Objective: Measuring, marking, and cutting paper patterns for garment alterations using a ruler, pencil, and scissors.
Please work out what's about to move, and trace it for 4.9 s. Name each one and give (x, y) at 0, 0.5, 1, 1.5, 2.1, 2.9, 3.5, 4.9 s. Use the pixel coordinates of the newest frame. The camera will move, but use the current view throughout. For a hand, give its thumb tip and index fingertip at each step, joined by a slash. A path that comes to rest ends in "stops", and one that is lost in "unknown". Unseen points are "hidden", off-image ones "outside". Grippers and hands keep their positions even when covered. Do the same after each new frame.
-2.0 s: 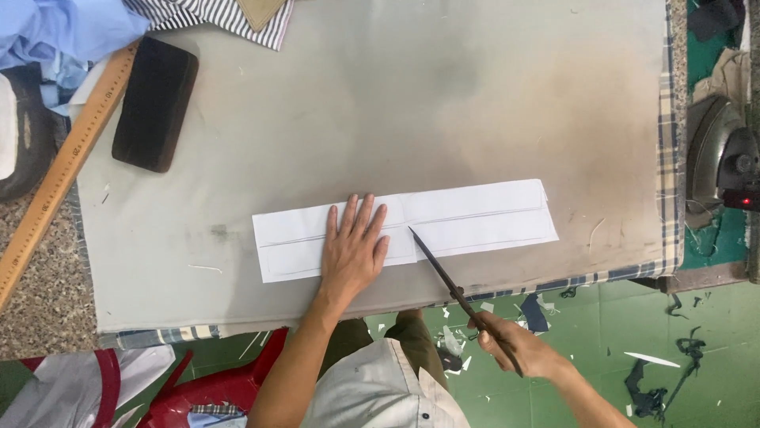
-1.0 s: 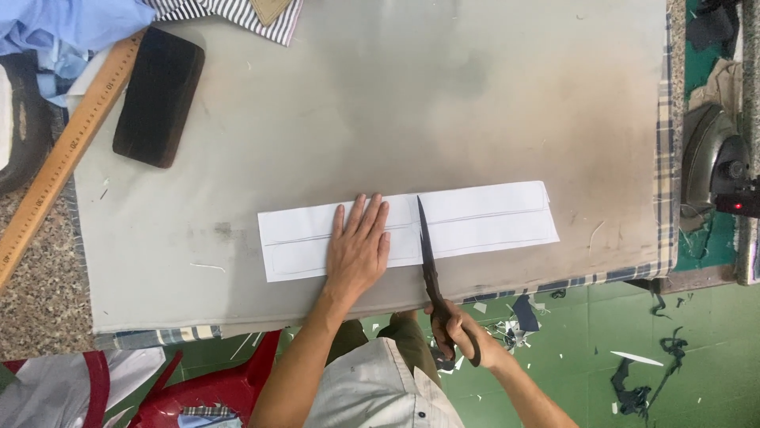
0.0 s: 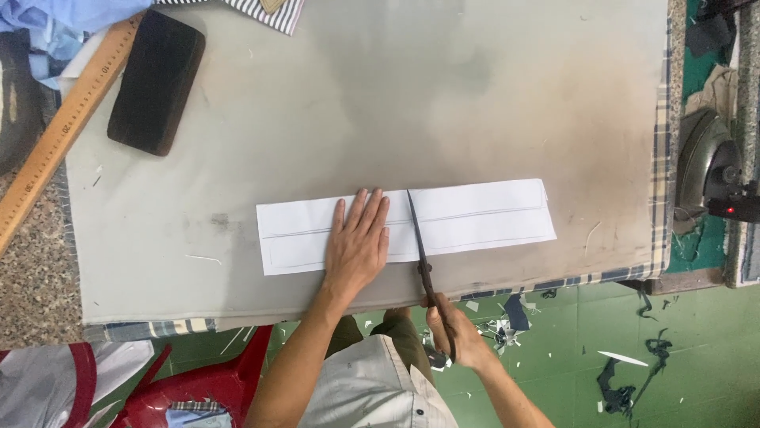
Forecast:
large dark tailor's scissors: (424, 270) (420, 271) (421, 271) (548, 272) (587, 268) (662, 216) (598, 299) (573, 287)
folded white paper pattern piece: (484, 216) (484, 216) (484, 216) (483, 216) (460, 225) (452, 217) (501, 215) (506, 217)
left hand: (388, 228)/(387, 197) (388, 229)/(386, 197) (390, 229)/(386, 197) (440, 226)/(429, 202) (492, 242)/(485, 215) (669, 325)/(654, 319) (526, 246)/(493, 220) (517, 248)/(492, 223)
right hand: (430, 312)/(416, 306) (422, 312)/(409, 312) (422, 309)/(412, 316) (543, 324)/(527, 313) (609, 308)/(590, 289) (655, 261)/(641, 249) (627, 335)/(624, 324) (601, 320)/(582, 318)

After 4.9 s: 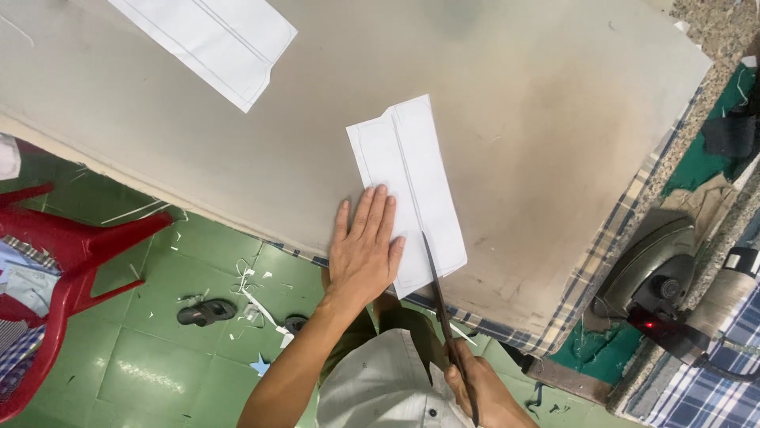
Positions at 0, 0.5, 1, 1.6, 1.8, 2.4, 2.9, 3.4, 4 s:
large dark tailor's scissors: (443, 316) (443, 298) (442, 284) (443, 289) (439, 268) (436, 255) (430, 230) (425, 211) (515, 265)
folded white paper pattern piece: (407, 195) (407, 195) (407, 195) (407, 195) (407, 195) (407, 195) (407, 195) (407, 195) (417, 148)
left hand: (403, 237)/(392, 195) (402, 237)/(393, 196) (392, 190)/(382, 147) (393, 191)/(382, 147) (390, 189)/(382, 146) (391, 187)/(381, 144) (392, 190)/(382, 146) (392, 191)/(381, 147) (433, 188)/(461, 159)
right hand: (444, 361)/(437, 355) (446, 347)/(437, 341) (441, 332)/(432, 310) (441, 328)/(435, 325) (438, 312)/(434, 309) (433, 297)/(429, 288) (424, 271)/(424, 275) (421, 254)/(426, 261) (500, 315)/(493, 300)

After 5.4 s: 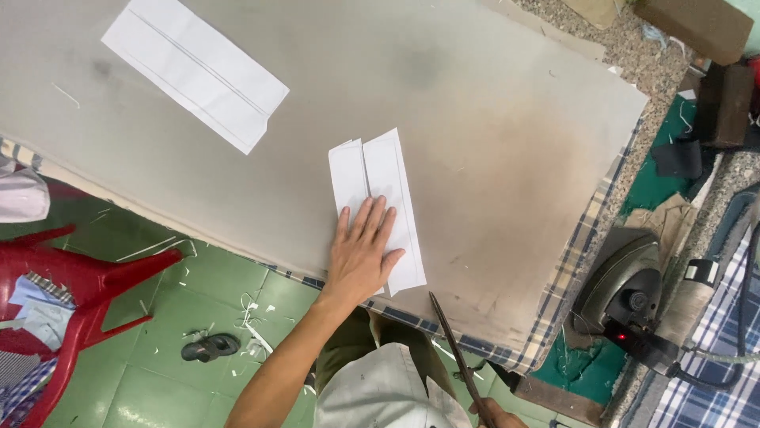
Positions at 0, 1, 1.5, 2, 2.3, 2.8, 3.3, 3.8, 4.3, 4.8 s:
large dark tailor's scissors: (461, 363) (428, 331) (430, 332) (427, 307) (425, 304) (425, 304) (421, 279) (420, 269) (416, 245) (417, 243)
white paper pattern strip: (395, 212) (379, 188) stops
left hand: (403, 249)/(393, 209) (393, 247)/(384, 212) (393, 246)/(384, 211) (392, 247)/(384, 212) (389, 205)/(380, 165) stops
right hand: (467, 422)/(471, 412) (420, 367)/(421, 357) (425, 373)/(425, 372) (422, 351)/(419, 336) (419, 344)/(415, 331) (416, 338)/(415, 332) (412, 314)/(409, 305) (408, 305)/(411, 310) (404, 280)/(410, 292) (407, 275)/(412, 291)

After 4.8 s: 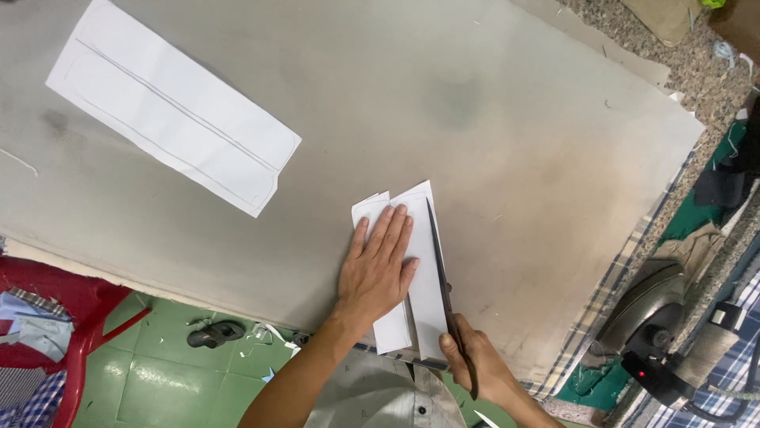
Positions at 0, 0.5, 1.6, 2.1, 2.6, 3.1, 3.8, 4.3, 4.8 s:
large dark tailor's scissors: (446, 291) (443, 275) (452, 382) (430, 365) (432, 361) (433, 362) (425, 342) (425, 336) (419, 322)
left hand: (418, 259)/(411, 215) (419, 260)/(411, 216) (389, 298)/(369, 260) (386, 296)/(368, 258) (384, 297)/(368, 259) (385, 296)/(368, 259) (369, 257)/(355, 215) (371, 255)/(357, 209) (367, 252)/(357, 207)
right hand: (441, 336)/(441, 340) (436, 317)/(435, 318) (458, 427)/(450, 414) (425, 418)/(427, 394) (428, 412)/(431, 402) (429, 410)/(433, 405) (423, 393)/(420, 378) (422, 382)/(425, 375) (413, 372)/(417, 360)

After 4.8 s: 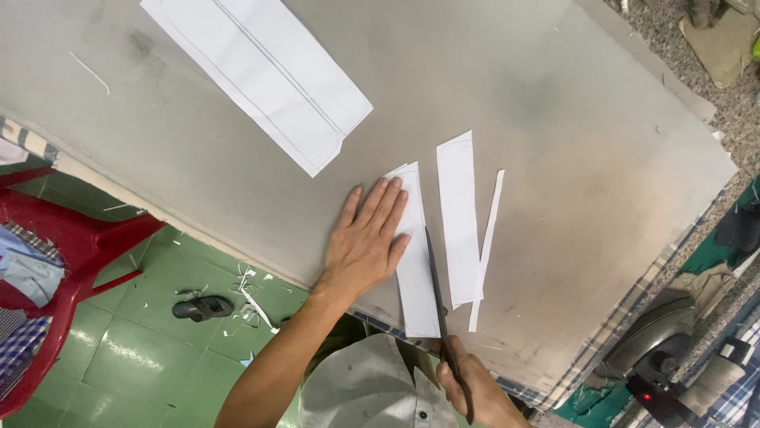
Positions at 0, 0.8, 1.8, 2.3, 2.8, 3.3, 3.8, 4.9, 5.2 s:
large dark tailor's scissors: (442, 315) (440, 302) (434, 258) (505, 280) (536, 318) (630, 352) (664, 355) outside outside
folded white paper pattern piece: (412, 250) (412, 250) (412, 250) (446, 224) (461, 186) (523, 394) (458, 305) (528, 316) (528, 314)
white paper pattern strip: (460, 220) (460, 220) (460, 220) (534, 240) (554, 280) stops
thin white paper offcut: (487, 250) (487, 250) (487, 250) (506, 263) (510, 274) stops
left hand: (409, 235)/(406, 190) (407, 234)/(405, 190) (411, 237)/(405, 188) (450, 226)/(431, 158) (475, 242)/(503, 210) (552, 374)/(530, 375) (442, 271)/(473, 259) (544, 289)/(539, 245) (559, 293)/(551, 241)
right hand: (435, 362)/(432, 353) (429, 344)/(428, 345) (426, 300)/(424, 285) (488, 319)/(481, 323) (510, 355)/(499, 344) (555, 391)/(575, 369) (566, 377)/(575, 367) outside outside

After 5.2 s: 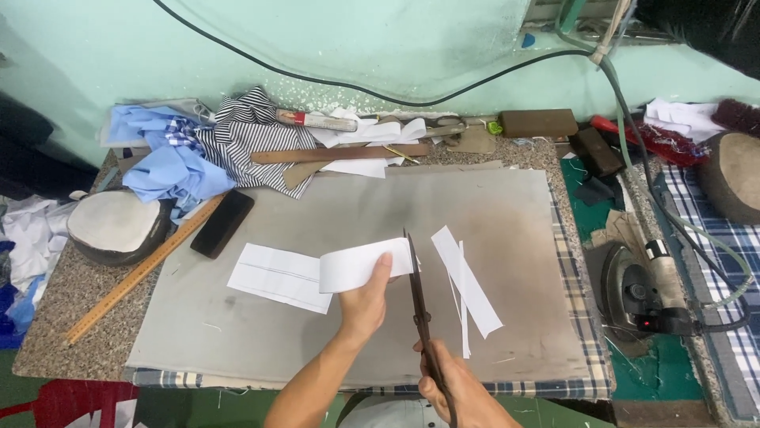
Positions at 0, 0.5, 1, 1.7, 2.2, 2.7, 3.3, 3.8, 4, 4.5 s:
folded white paper pattern piece: (367, 265) (368, 265) (368, 267) (369, 268) (367, 269) (368, 274) (374, 289) stops
left hand: (386, 258)/(379, 246) (384, 258)/(378, 248) (384, 260)/(379, 249) (384, 262)/(379, 252) (383, 262)/(378, 251) (387, 269)/(383, 258) (395, 282)/(396, 268) (390, 282)/(389, 272) (391, 282)/(391, 277) (393, 283)/(393, 278)

